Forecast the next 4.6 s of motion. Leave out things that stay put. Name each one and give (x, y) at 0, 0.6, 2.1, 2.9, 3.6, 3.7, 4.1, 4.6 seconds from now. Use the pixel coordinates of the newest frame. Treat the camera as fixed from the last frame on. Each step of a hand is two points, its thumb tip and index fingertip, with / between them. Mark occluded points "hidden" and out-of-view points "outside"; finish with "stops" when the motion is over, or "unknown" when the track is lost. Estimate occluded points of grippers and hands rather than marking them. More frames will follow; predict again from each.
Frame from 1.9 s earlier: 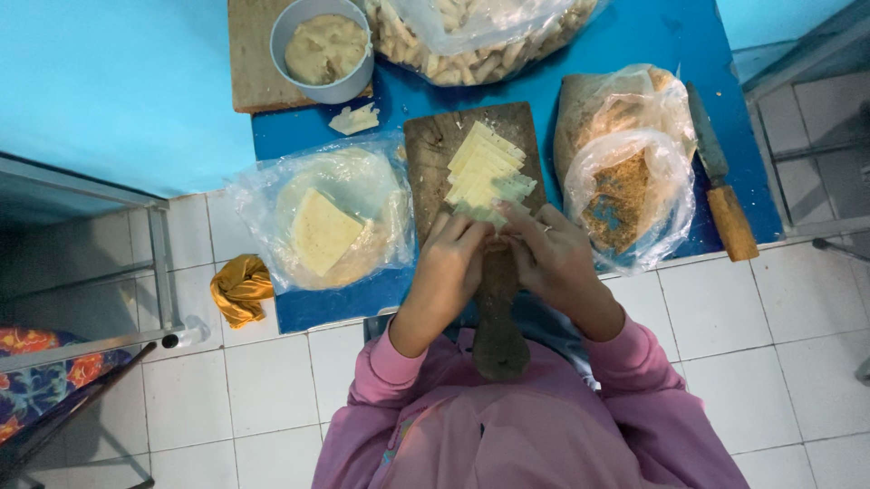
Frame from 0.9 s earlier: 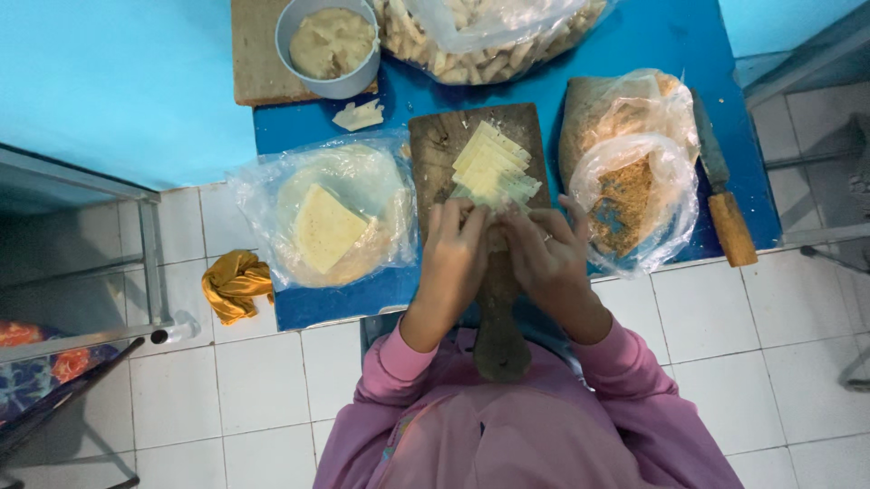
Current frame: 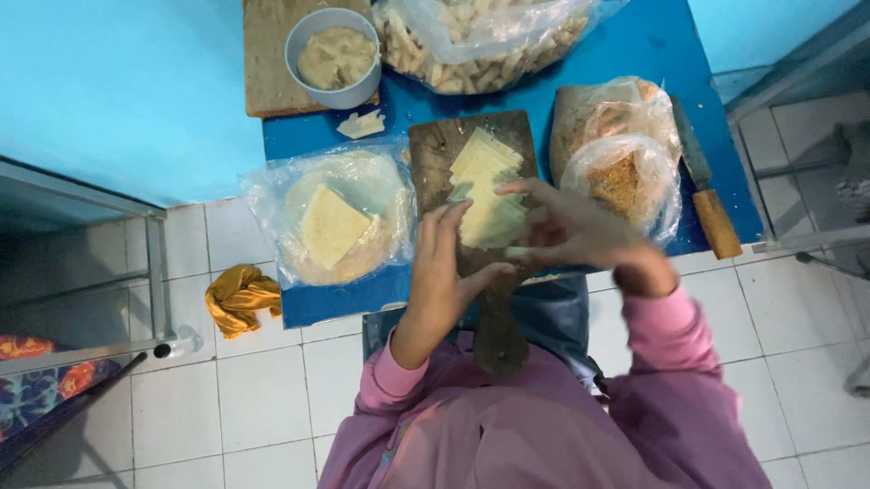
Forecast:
left hand: (509, 267)/(467, 201) (479, 247)/(461, 228) (471, 250)/(460, 223) (473, 246)/(464, 229) (484, 248)/(479, 234) (487, 249)/(483, 235) (480, 253)/(485, 241) (486, 260)/(492, 241)
right hand: (522, 261)/(502, 198) (613, 197)/(634, 168) (615, 212)/(627, 191) (513, 251)/(487, 212) (629, 221)/(640, 181) (586, 222)/(616, 195) (514, 245)/(537, 202) (516, 244)/(545, 200)

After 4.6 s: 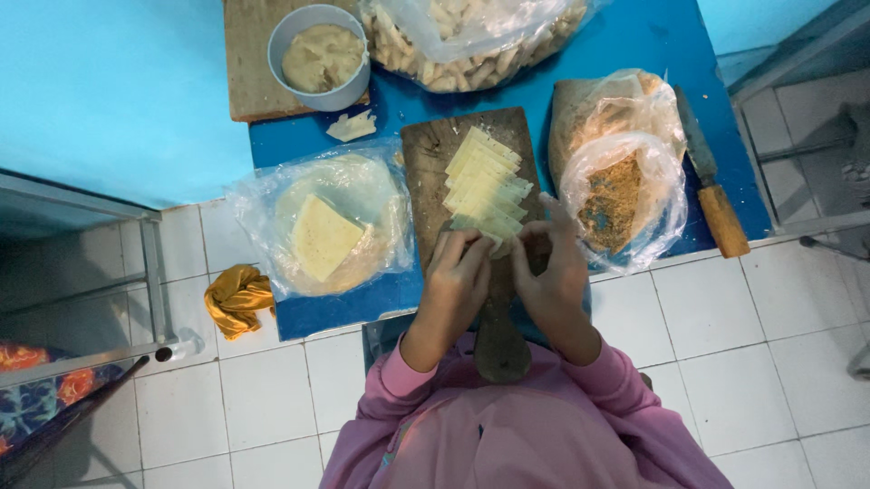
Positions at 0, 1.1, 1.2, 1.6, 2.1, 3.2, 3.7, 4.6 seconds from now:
thin pastry wrapper / small roll: (492, 235) (489, 229) (492, 234) (488, 228) (487, 227) (475, 207) (510, 192) hidden
left hand: (485, 259)/(490, 240) (487, 257)/(492, 237) (482, 260)/(490, 238) (476, 248)/(483, 236) (476, 250)/(485, 233) (467, 236)/(472, 214) (478, 228)/(457, 184) (481, 242)/(462, 202)
right hand: (516, 242)/(544, 197) (504, 255)/(502, 218) (503, 261)/(501, 226) (502, 239)/(502, 204) (499, 246)/(497, 210) (498, 237)/(480, 199) (522, 208)/(535, 170) (652, 52)/outside

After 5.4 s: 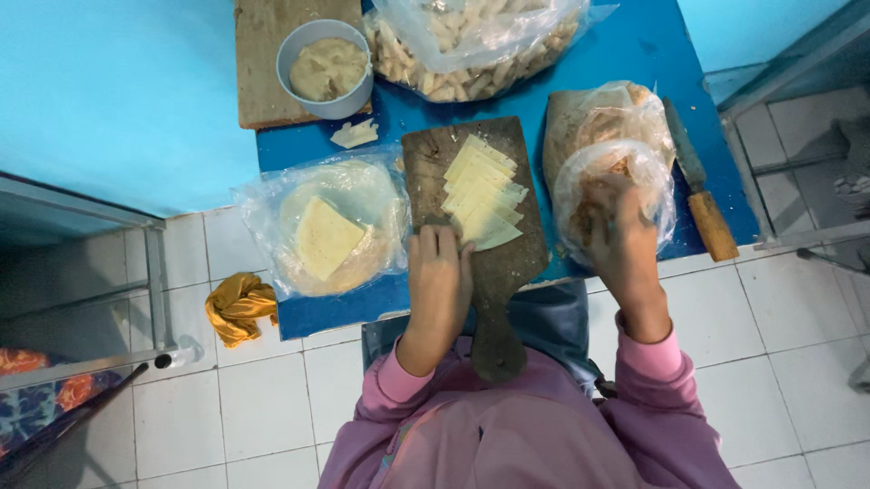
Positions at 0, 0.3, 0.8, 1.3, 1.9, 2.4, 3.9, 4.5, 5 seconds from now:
left hand: (468, 247)/(455, 236) (461, 244)/(454, 217) (461, 249)/(448, 223) (460, 248)/(448, 223) (467, 248)/(450, 224) (466, 246)/(462, 230) (479, 265)/(478, 244) (473, 247)/(474, 238) (474, 255)/(476, 237)
right hand: (595, 211)/(602, 182) (611, 224)/(610, 194) (609, 221)/(609, 194) (478, 244)/(474, 224) (527, 238)/(503, 209) (579, 223)/(594, 198) (514, 272)/(488, 242) (498, 246)/(502, 205) (492, 254)/(491, 228)

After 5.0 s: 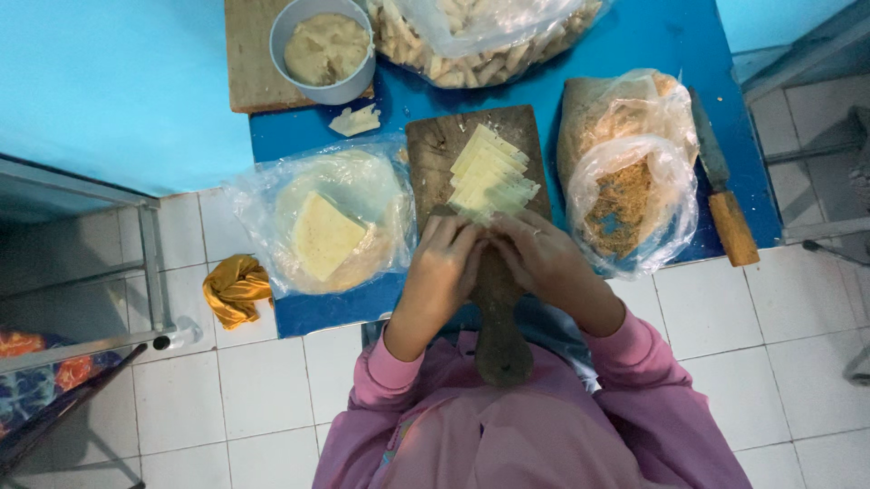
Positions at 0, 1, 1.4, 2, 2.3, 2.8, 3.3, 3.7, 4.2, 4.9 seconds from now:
thin pastry wrapper / small roll: (485, 223) (486, 204) (480, 186) (503, 221) (590, 20) hidden hidden hidden hidden hidden
thin pastry wrapper / small roll: hidden hidden hidden hidden (496, 191) (496, 191) (494, 224) (486, 251) (486, 251) (475, 252)
small stack of cut pastry wrappers: (489, 190) (489, 190) (489, 190) (489, 190) (489, 190) (489, 190) (496, 215) (487, 234) stops
left hand: (479, 248)/(481, 229) (480, 220)/(481, 210) (474, 207)/(471, 180) (497, 233)/(488, 194) (476, 202)/(458, 174) (479, 192)/(457, 166) (471, 216)/(466, 188) (460, 248)/(445, 221) (459, 260)/(448, 241) (461, 268)/(454, 245)
right hand: (498, 246)/(497, 220) (497, 215)/(494, 186) (502, 210)/(491, 167) (512, 230)/(509, 152) (606, 68)/outside (637, 177)/(669, 137) (614, 207)/(617, 163) (618, 215)/(620, 176) (609, 216)/(610, 184) (481, 266)/(479, 234)

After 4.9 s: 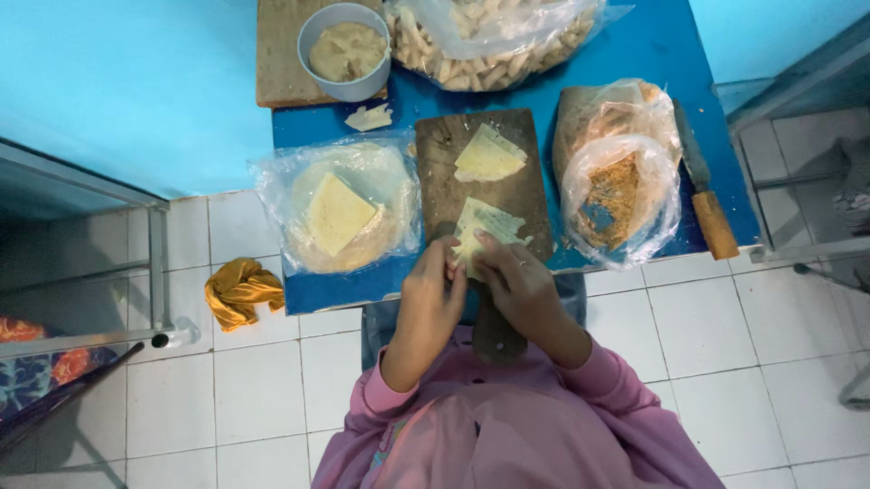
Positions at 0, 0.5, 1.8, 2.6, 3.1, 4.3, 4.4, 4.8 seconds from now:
thin pastry wrapper / small roll: (474, 250) (482, 252) (488, 269) (488, 266) (486, 263) (483, 249) (481, 246) (475, 227)
left hand: (461, 265)/(456, 243) (466, 267)/(462, 245) (475, 282)/(486, 264) (480, 288)/(485, 270) (472, 278)/(481, 263) (472, 264)/(480, 248) (474, 264)/(476, 247) (473, 245)/(472, 226)
right hand: (480, 265)/(479, 231) (517, 264)/(503, 236) (498, 274)/(517, 248) (498, 280)/(501, 257) (500, 273)/(502, 250) (497, 263)/(486, 232) (498, 260)/(487, 228) (498, 252)/(485, 216)

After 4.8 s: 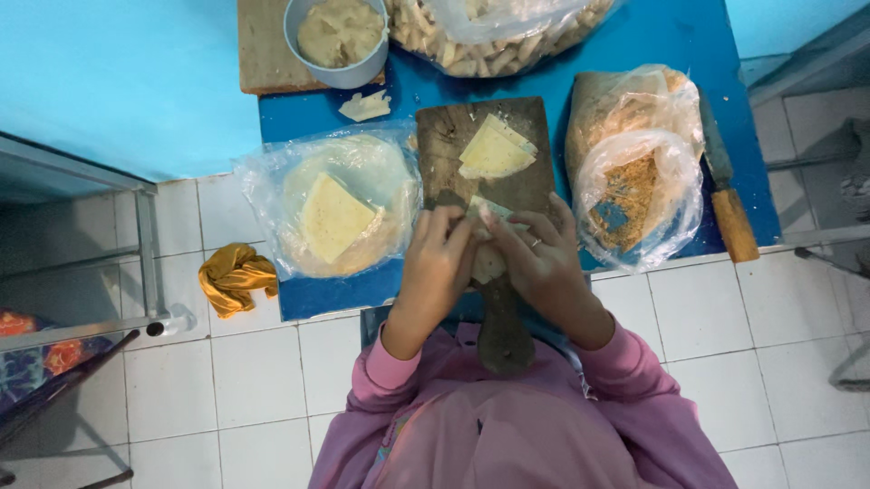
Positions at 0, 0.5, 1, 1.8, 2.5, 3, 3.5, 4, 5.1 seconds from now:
thin pastry wrapper / small roll: (478, 220) (505, 256) hidden hidden hidden hidden hidden hidden hidden
left hand: (476, 239)/(475, 220) (504, 258)/(490, 209) (502, 274)/(477, 216) (479, 266)/(449, 235) (470, 263)/(452, 242) (463, 257)/(457, 253) (466, 262)/(459, 252) (468, 263)/(457, 255) (483, 262)/(480, 248)
right hand: (502, 245)/(489, 210) (516, 247)/(542, 173) (644, 57)/outside (609, 236)/(630, 180) (599, 221)/(603, 187) (521, 247)/(524, 235) (511, 263)/(491, 229) (606, 216)/(626, 186) (508, 255)/(528, 222)

